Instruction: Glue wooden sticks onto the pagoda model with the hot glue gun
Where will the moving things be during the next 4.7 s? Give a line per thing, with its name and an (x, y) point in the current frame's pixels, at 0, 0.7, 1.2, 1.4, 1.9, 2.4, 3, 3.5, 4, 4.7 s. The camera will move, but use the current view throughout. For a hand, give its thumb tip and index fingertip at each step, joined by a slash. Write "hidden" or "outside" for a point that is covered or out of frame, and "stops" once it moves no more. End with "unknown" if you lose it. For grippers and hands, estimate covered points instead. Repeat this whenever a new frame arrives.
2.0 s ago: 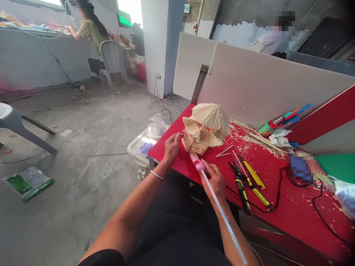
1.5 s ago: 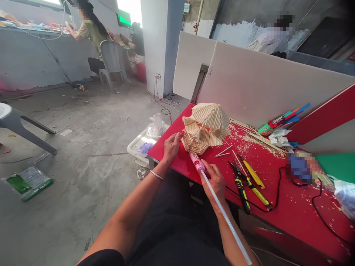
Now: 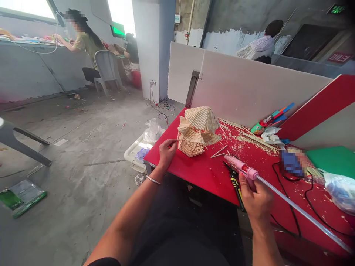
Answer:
pink hot glue gun: (242, 168) (233, 170) (227, 165) (220, 163) (222, 160) (223, 158) (222, 157) (222, 156) (222, 157) (226, 158)
left hand: (175, 143)/(179, 142) (176, 150)/(178, 149) (176, 144)/(178, 135) (176, 146)/(180, 141) (174, 148)/(181, 141) (176, 148)/(183, 145) stops
right hand: (239, 177)/(243, 176) (235, 179)/(234, 175) (227, 174)/(226, 169) (213, 170)/(220, 166) (214, 164)/(221, 166) (214, 161)/(224, 160) (219, 161)/(226, 158) stops

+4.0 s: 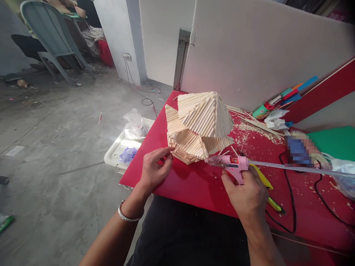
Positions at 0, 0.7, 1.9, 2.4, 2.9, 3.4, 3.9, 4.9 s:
pink hot glue gun: (231, 163) (236, 166) (240, 162) (242, 163) (238, 162) (237, 163) (239, 163) (233, 159)
right hand: (227, 171)/(235, 166) (229, 170)/(239, 167) (238, 170)/(244, 167) (238, 171)/(244, 167) (236, 169)/(242, 166) (233, 168)/(240, 165) (232, 167)/(240, 165) (233, 166)/(238, 161)

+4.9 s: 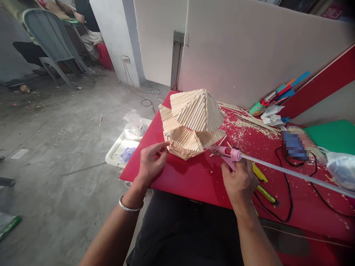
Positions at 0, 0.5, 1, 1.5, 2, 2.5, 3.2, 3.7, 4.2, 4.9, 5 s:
pink hot glue gun: (228, 154) (228, 155) (229, 156) (225, 154) (220, 153) (218, 150) (225, 152) (239, 148) (234, 141) (230, 138) (232, 139)
left hand: (165, 150)/(170, 145) (164, 150)/(170, 144) (163, 150)/(169, 144) (163, 149)/(167, 143) (158, 144)/(161, 142) (169, 153)/(171, 149) (167, 150)/(169, 146) (167, 148)/(168, 145) stops
right hand: (228, 160)/(232, 156) (229, 161)/(233, 155) (227, 161)/(232, 155) (225, 161)/(228, 156) (223, 160)/(223, 156) (219, 158)/(221, 154) (223, 158)/(227, 155) (234, 156)/(237, 153) (231, 150)/(238, 145) stops

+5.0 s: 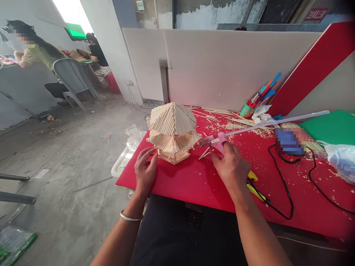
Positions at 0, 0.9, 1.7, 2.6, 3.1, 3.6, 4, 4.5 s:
pink hot glue gun: (216, 141) (214, 152) (215, 152) (213, 153) (213, 153) (213, 154) (206, 156) (207, 154)
right hand: (214, 152)/(222, 145) (209, 161)/(218, 157) (211, 160)/(219, 155) (209, 160)/(218, 156) (208, 162)/(217, 157) (207, 163)/(216, 158) (203, 164)/(212, 159) (203, 164)/(213, 157)

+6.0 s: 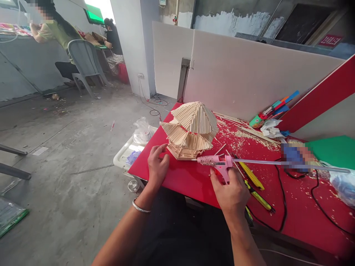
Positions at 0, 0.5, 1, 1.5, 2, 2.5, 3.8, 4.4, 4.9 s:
left hand: (165, 156)/(169, 145) (164, 157)/(169, 144) (163, 157)/(168, 144) (163, 157)/(168, 144) (163, 158)/(165, 140) (163, 157)/(165, 143) (168, 156)/(174, 149) (168, 157)/(175, 151) (168, 157)/(175, 152)
right hand: (214, 170)/(223, 167) (213, 170)/(223, 168) (215, 168)/(226, 166) (214, 168)/(225, 165) (213, 169)/(224, 168) (213, 170)/(223, 168) (223, 171)/(228, 167) stops

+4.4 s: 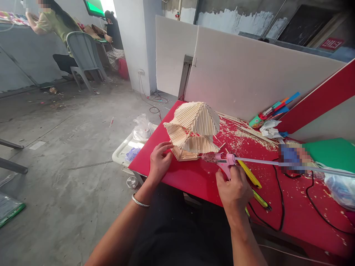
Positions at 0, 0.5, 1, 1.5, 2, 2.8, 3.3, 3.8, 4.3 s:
left hand: (168, 153)/(175, 148) (168, 154)/(175, 149) (168, 154)/(175, 150) (171, 155)/(178, 152) (175, 156)/(181, 156) (181, 161)/(187, 158) (180, 164)/(190, 158) stops

